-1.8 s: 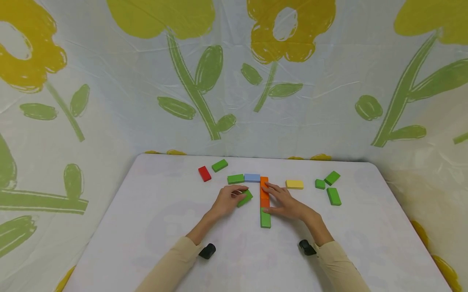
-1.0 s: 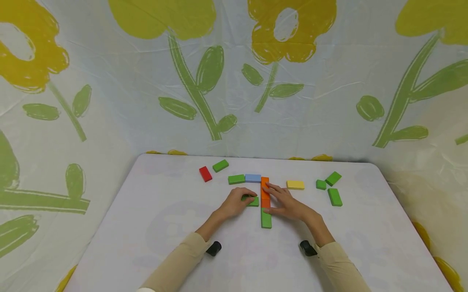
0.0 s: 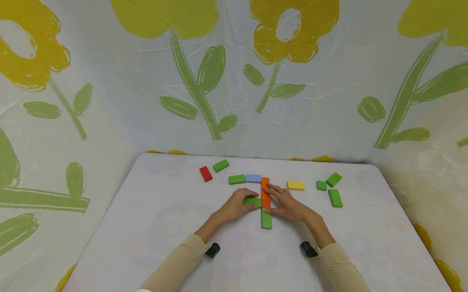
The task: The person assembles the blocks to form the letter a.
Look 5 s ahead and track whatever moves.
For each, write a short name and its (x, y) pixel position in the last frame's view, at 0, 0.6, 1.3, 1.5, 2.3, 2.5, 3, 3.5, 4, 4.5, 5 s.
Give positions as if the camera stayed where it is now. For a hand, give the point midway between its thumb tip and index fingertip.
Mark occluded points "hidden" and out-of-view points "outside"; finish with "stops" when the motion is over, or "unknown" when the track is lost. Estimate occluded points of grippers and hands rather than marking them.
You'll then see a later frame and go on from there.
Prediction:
red rectangular block: (206, 174) (206, 174) (207, 174) (206, 173) (206, 172) (206, 174) (215, 184) (227, 191) (233, 199) stops
left hand: (259, 202) (237, 187) (214, 172) (211, 171) (208, 172) (208, 173) (217, 179) (227, 188) (236, 196) (239, 200) (245, 204)

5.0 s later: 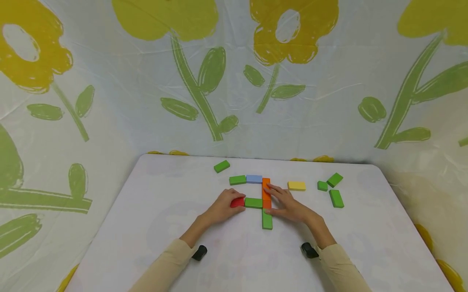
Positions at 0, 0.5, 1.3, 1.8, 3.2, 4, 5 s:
green rectangular block: (222, 166) (222, 166) (222, 166) (223, 165) (220, 177) (217, 197) (220, 212)
left hand: (246, 204) (248, 205) (240, 191) (229, 171) (223, 173) (220, 193) (221, 209)

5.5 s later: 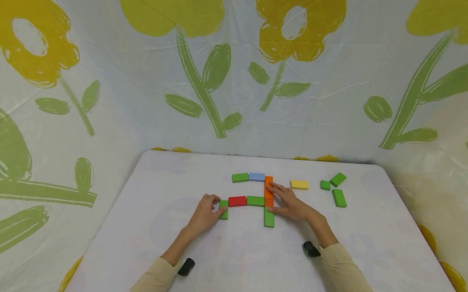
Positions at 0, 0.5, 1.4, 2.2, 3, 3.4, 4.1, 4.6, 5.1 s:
left hand: (225, 207) (225, 207) (226, 204) (228, 209) (238, 204) (237, 203) (235, 203) (229, 204) (228, 207)

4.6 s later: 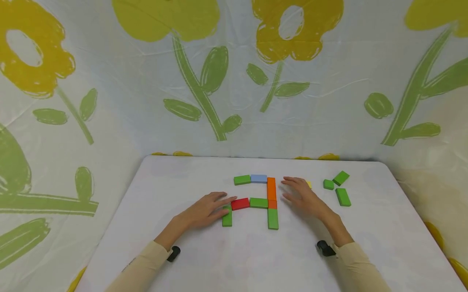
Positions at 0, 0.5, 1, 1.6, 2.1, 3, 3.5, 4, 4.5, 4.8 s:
yellow rectangular block: (309, 184) (309, 184) (300, 185) (299, 192) (293, 199) (259, 218) (243, 229) (236, 234) stops
right hand: (285, 190) (304, 184) (306, 186) (306, 191) (298, 199) (264, 217) (246, 227) (239, 233) (236, 236) (235, 236)

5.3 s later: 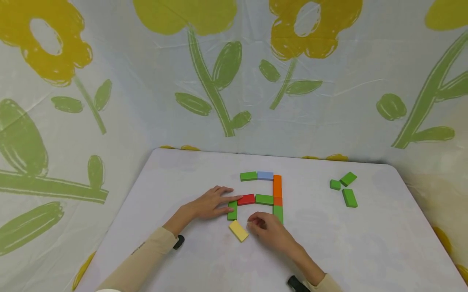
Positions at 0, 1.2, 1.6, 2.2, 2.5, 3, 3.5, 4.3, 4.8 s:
green rectangular block: (350, 198) (350, 198) (350, 198) (350, 198) (349, 197) (340, 202) (325, 202) (292, 210) (273, 217)
right hand: (249, 225) (327, 191) (352, 188) (356, 193) (352, 193) (344, 198) (327, 198) (291, 207) (271, 214)

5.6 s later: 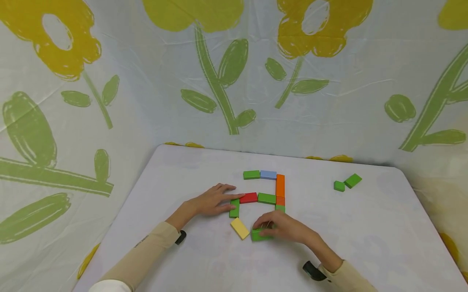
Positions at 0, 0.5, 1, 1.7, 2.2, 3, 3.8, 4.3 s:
right hand: (258, 235) (257, 236) (256, 242) (255, 240) (258, 235) (277, 223) (292, 209) (315, 195)

